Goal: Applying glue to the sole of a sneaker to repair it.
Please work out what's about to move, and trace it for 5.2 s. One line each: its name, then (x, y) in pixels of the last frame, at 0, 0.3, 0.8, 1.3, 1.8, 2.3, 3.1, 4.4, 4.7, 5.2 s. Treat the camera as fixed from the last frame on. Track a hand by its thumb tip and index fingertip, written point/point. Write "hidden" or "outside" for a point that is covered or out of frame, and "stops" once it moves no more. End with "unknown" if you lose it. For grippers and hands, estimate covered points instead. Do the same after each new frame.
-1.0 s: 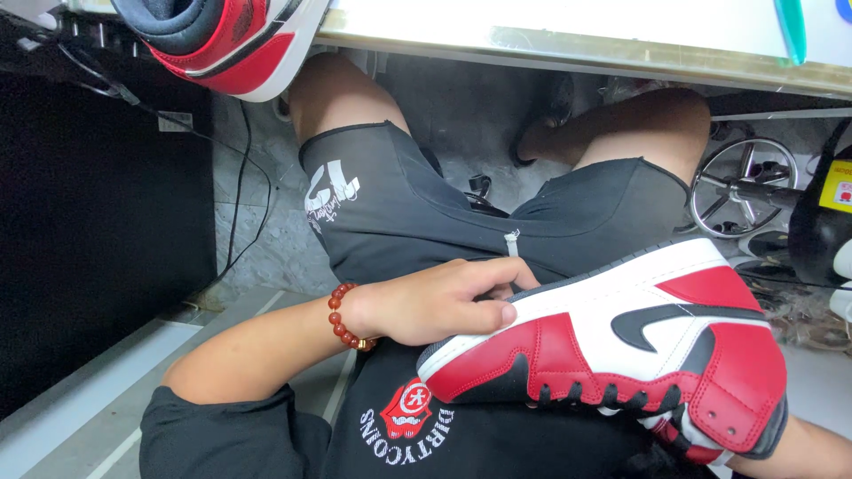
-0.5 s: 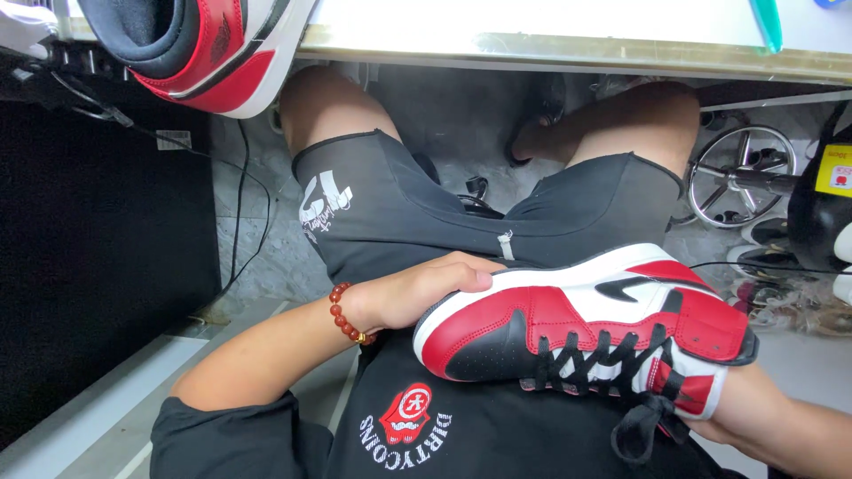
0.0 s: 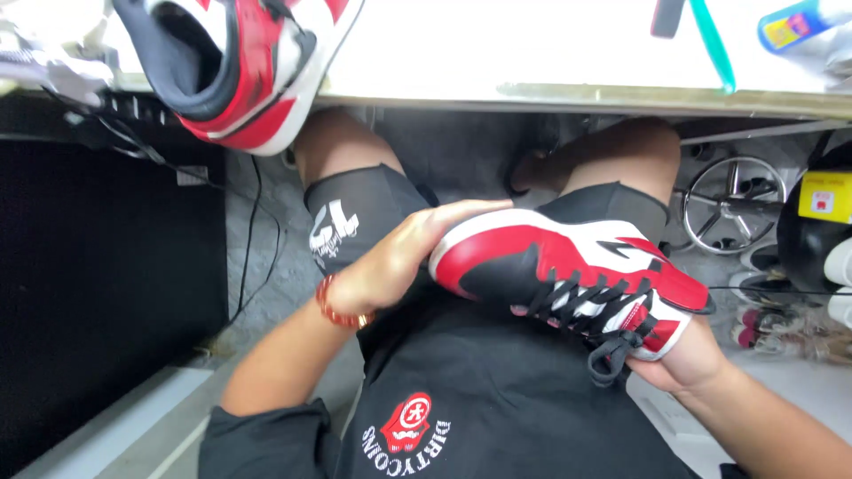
red, black and white sneaker: (575, 277) (585, 283) (615, 281) (566, 274) (546, 234) (429, 198) (488, 293) (501, 305) (495, 312) (497, 317)
left hand: (459, 221)/(512, 213) (498, 298)/(477, 224) (513, 328)/(482, 205) (517, 300)/(439, 158) (525, 296)/(466, 138) (402, 222)/(371, 105) (433, 270)/(446, 151) (464, 301)/(469, 179) (463, 311)/(467, 181) (467, 323)/(467, 182)
right hand: (621, 287)/(601, 255) (604, 337)/(599, 296) (618, 323)/(594, 262) (627, 276)/(573, 251) (636, 281)/(565, 247) (610, 323)/(583, 289) (591, 225)/(525, 199) (569, 262)/(534, 207) (570, 271)/(524, 222) (575, 274)/(528, 235)

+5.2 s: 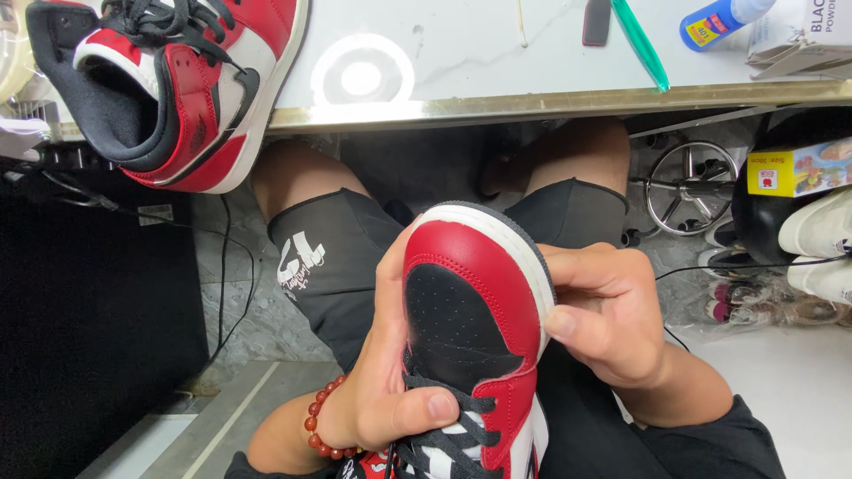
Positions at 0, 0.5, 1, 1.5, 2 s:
red, black and white sneaker: (477, 373) (471, 376) (468, 380) (462, 377) (473, 320)
left hand: (445, 397)/(432, 223) (447, 394)/(431, 225) (470, 366)/(452, 231) (452, 347)/(450, 243) (429, 233)/(454, 197)
right hand: (552, 319)/(501, 274) (553, 309)/(507, 272) (547, 303)/(508, 280) (546, 292)/(509, 271) (517, 223)/(493, 224)

